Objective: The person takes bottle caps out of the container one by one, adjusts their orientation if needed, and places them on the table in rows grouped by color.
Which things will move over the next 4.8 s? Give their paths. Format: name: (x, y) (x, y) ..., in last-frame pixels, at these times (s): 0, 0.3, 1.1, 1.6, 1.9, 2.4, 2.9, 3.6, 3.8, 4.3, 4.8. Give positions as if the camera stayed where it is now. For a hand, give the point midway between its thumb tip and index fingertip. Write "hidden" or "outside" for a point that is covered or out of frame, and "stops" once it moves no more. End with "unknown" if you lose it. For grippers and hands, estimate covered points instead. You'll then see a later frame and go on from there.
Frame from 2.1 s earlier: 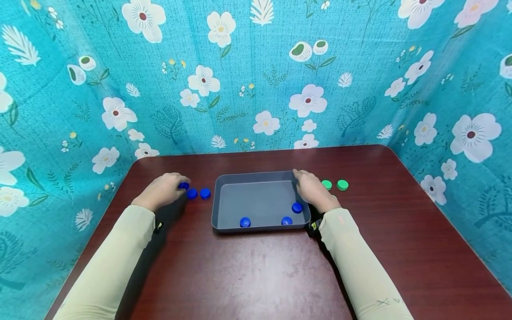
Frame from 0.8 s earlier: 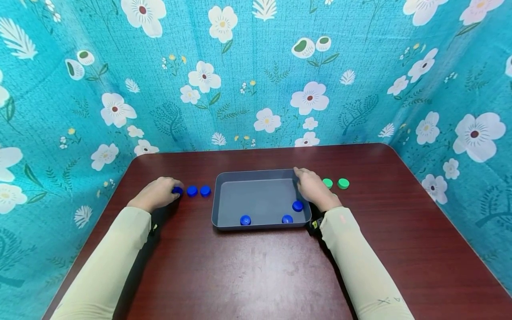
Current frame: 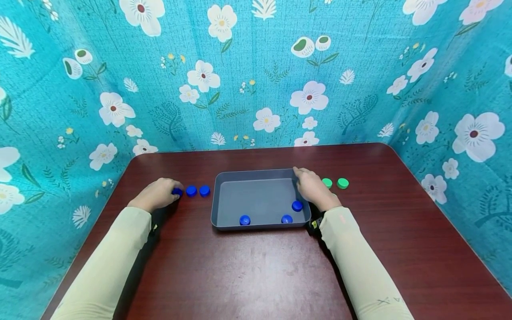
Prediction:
left hand: (185, 194) (184, 193) (185, 192) (185, 189) (188, 183) (205, 176) (228, 180) (250, 189) (257, 193) (271, 198) (284, 199)

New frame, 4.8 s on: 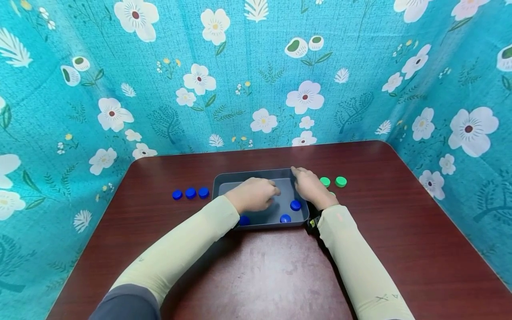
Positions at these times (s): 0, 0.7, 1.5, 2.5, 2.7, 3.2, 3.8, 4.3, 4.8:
blue bottle cap: (295, 205) (295, 205) (296, 206) (294, 206) (292, 206) (290, 206) (289, 205) (286, 201) (281, 196)
left hand: (281, 199) (295, 201) (301, 205) (299, 210) (297, 211) (294, 210) (294, 206) (291, 204) (287, 198)

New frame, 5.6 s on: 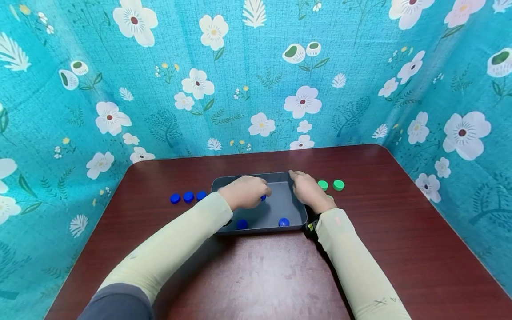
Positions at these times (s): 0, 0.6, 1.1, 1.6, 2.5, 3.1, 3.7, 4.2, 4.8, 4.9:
blue bottle cap: (263, 196) (247, 193) (232, 191) (221, 192) (208, 195) (201, 201) (199, 206) stops
left hand: (270, 199) (254, 196) (239, 194) (228, 195) (216, 198) (209, 204) (207, 210) stops

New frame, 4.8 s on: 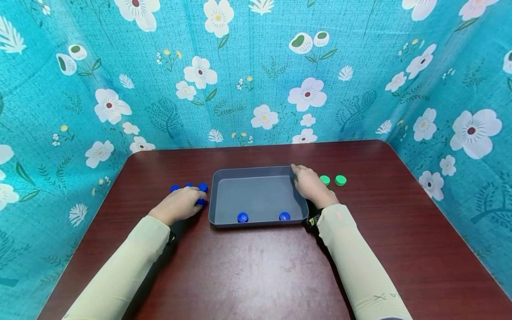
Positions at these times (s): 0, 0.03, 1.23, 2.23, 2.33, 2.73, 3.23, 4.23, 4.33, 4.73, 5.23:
left hand: (210, 204) (210, 205) (208, 201) (226, 198) (230, 199) (242, 204) (249, 213) (251, 219) (252, 218) stops

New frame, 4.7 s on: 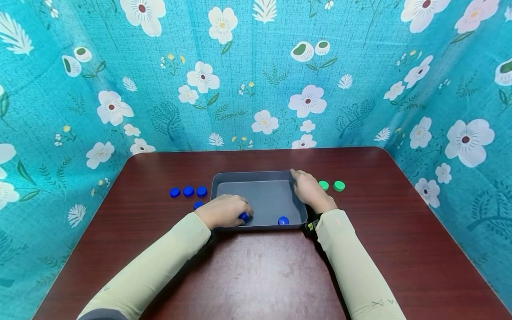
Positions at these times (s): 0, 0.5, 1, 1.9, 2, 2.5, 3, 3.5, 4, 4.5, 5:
blue bottle cap: (244, 216) (244, 215) (244, 212) (240, 208) (239, 207) (234, 206) (229, 204) (224, 202) (215, 201) (206, 198) (199, 200)
left hand: (253, 219) (252, 218) (252, 214) (247, 210) (247, 210) (241, 209) (236, 207) (231, 205) (223, 204) (213, 201) (206, 202)

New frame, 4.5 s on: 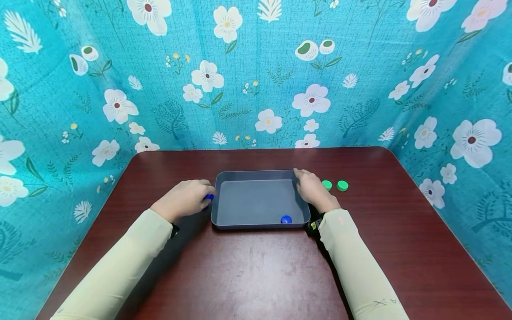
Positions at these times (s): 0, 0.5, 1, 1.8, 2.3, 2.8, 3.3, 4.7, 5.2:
blue bottle cap: (210, 196) (202, 198) (197, 198) (192, 200) (189, 201) stops
left hand: (216, 199) (210, 200) (205, 199) (200, 201) (198, 203) stops

